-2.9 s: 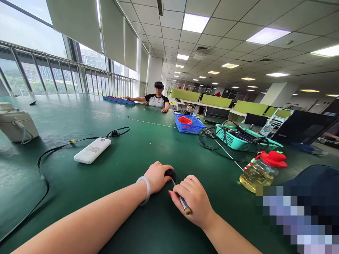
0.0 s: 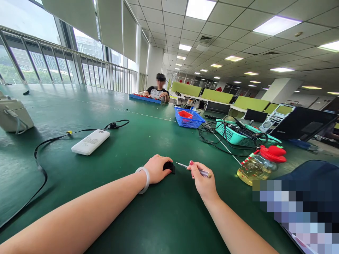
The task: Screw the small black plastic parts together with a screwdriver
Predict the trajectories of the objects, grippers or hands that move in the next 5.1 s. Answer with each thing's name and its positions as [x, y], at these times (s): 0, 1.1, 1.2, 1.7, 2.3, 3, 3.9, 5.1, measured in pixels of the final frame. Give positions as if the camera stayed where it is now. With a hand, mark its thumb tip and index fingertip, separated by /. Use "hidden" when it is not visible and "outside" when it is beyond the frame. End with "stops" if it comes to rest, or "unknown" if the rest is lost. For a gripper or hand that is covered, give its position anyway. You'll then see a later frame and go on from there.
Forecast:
clear-handled screwdriver: [195, 170] [193, 171] [193, 172] [187, 177] [186, 178] stops
right hand: [190, 161]/[188, 171] [191, 162]/[192, 174] [189, 163]/[192, 174] [181, 171]/[184, 177] [178, 172]/[182, 180] stops

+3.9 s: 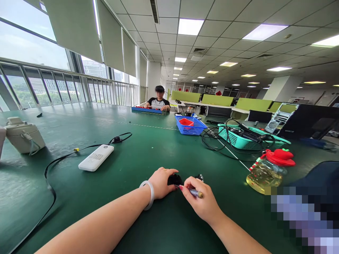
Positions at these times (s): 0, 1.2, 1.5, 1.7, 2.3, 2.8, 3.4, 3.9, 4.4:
clear-handled screwdriver: [191, 191] [191, 191] [191, 191] [191, 191] [191, 191] [191, 190] [184, 187] [187, 182] [192, 176]
right hand: [182, 185]/[186, 194] [182, 185]/[186, 193] [182, 184]/[186, 193] [182, 185]/[186, 193] [182, 185]/[186, 193] [182, 185]/[186, 193] [181, 188]/[178, 185] [186, 182]/[184, 174] [196, 178]/[195, 167]

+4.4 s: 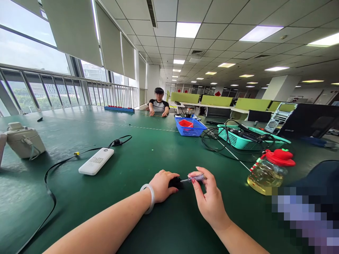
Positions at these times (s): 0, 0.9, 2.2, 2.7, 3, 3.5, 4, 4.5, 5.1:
clear-handled screwdriver: [193, 179] [202, 174] [203, 179] [205, 175] [199, 176] [203, 177] [201, 187] [200, 187] [199, 189]
black plastic housing: [175, 183] [177, 180] [176, 186] [175, 184] [176, 187] [176, 190] [176, 189] [175, 190] [165, 193]
small black plastic insert with metal contacts: [200, 180] [200, 180] [200, 180] [188, 185] [185, 189] [184, 191] [183, 191] [182, 191] [170, 193]
left hand: [178, 191]/[180, 176] [175, 180]/[181, 172] [182, 192]/[182, 181] [178, 190]/[183, 178] [181, 193]/[185, 180] [183, 195]/[188, 185] [181, 193]/[186, 189] [182, 197]/[181, 189] [169, 197]/[169, 189]
right hand: [196, 180]/[196, 169] [205, 175]/[209, 162] [209, 171]/[211, 162] [210, 169]/[212, 162] [203, 172]/[204, 164] [208, 169]/[210, 163] [201, 171]/[203, 167] [200, 172]/[201, 167] [198, 173]/[198, 168]

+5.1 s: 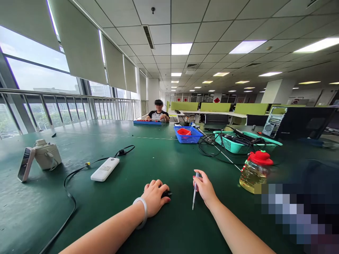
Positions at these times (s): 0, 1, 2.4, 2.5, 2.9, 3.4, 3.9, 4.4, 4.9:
black plastic housing: [165, 194] [101, 183] [93, 189] [93, 188] [91, 183] [94, 183] [98, 185] stops
small black plastic insert with metal contacts: [169, 194] [107, 180] [100, 189] stops
left hand: [168, 197]/[169, 191] [107, 182]/[108, 176] [95, 175]/[100, 175] unknown

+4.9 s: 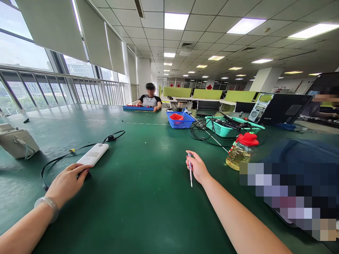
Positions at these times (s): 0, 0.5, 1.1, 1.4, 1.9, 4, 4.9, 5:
left hand: [87, 169]/[91, 167] [87, 169]/[91, 168] [82, 168]/[87, 164] [86, 168]/[87, 164] [86, 171]/[88, 169] [74, 173]/[78, 167] [87, 173]/[91, 166] [87, 173]/[92, 167]

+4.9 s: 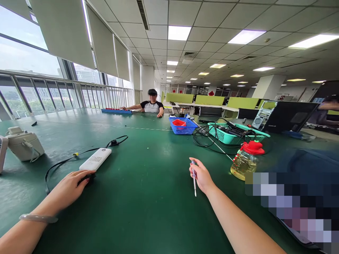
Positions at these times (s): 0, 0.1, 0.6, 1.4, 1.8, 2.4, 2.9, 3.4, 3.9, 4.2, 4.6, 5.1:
black plastic housing: [85, 179] [85, 179] [85, 178] [87, 178] [89, 177] [89, 176] [90, 177] [90, 180] [103, 181] [160, 209] [179, 186] [170, 182]
left hand: [90, 177]/[94, 171] [90, 178]/[95, 171] [90, 177]/[94, 171] [89, 177]/[95, 170] [89, 177]/[96, 169] [87, 175]/[93, 167] [88, 180]/[96, 171] [90, 182]/[96, 172] [105, 184]/[109, 174] [160, 217]/[171, 206] [182, 192]/[188, 185] [174, 187]/[179, 180]

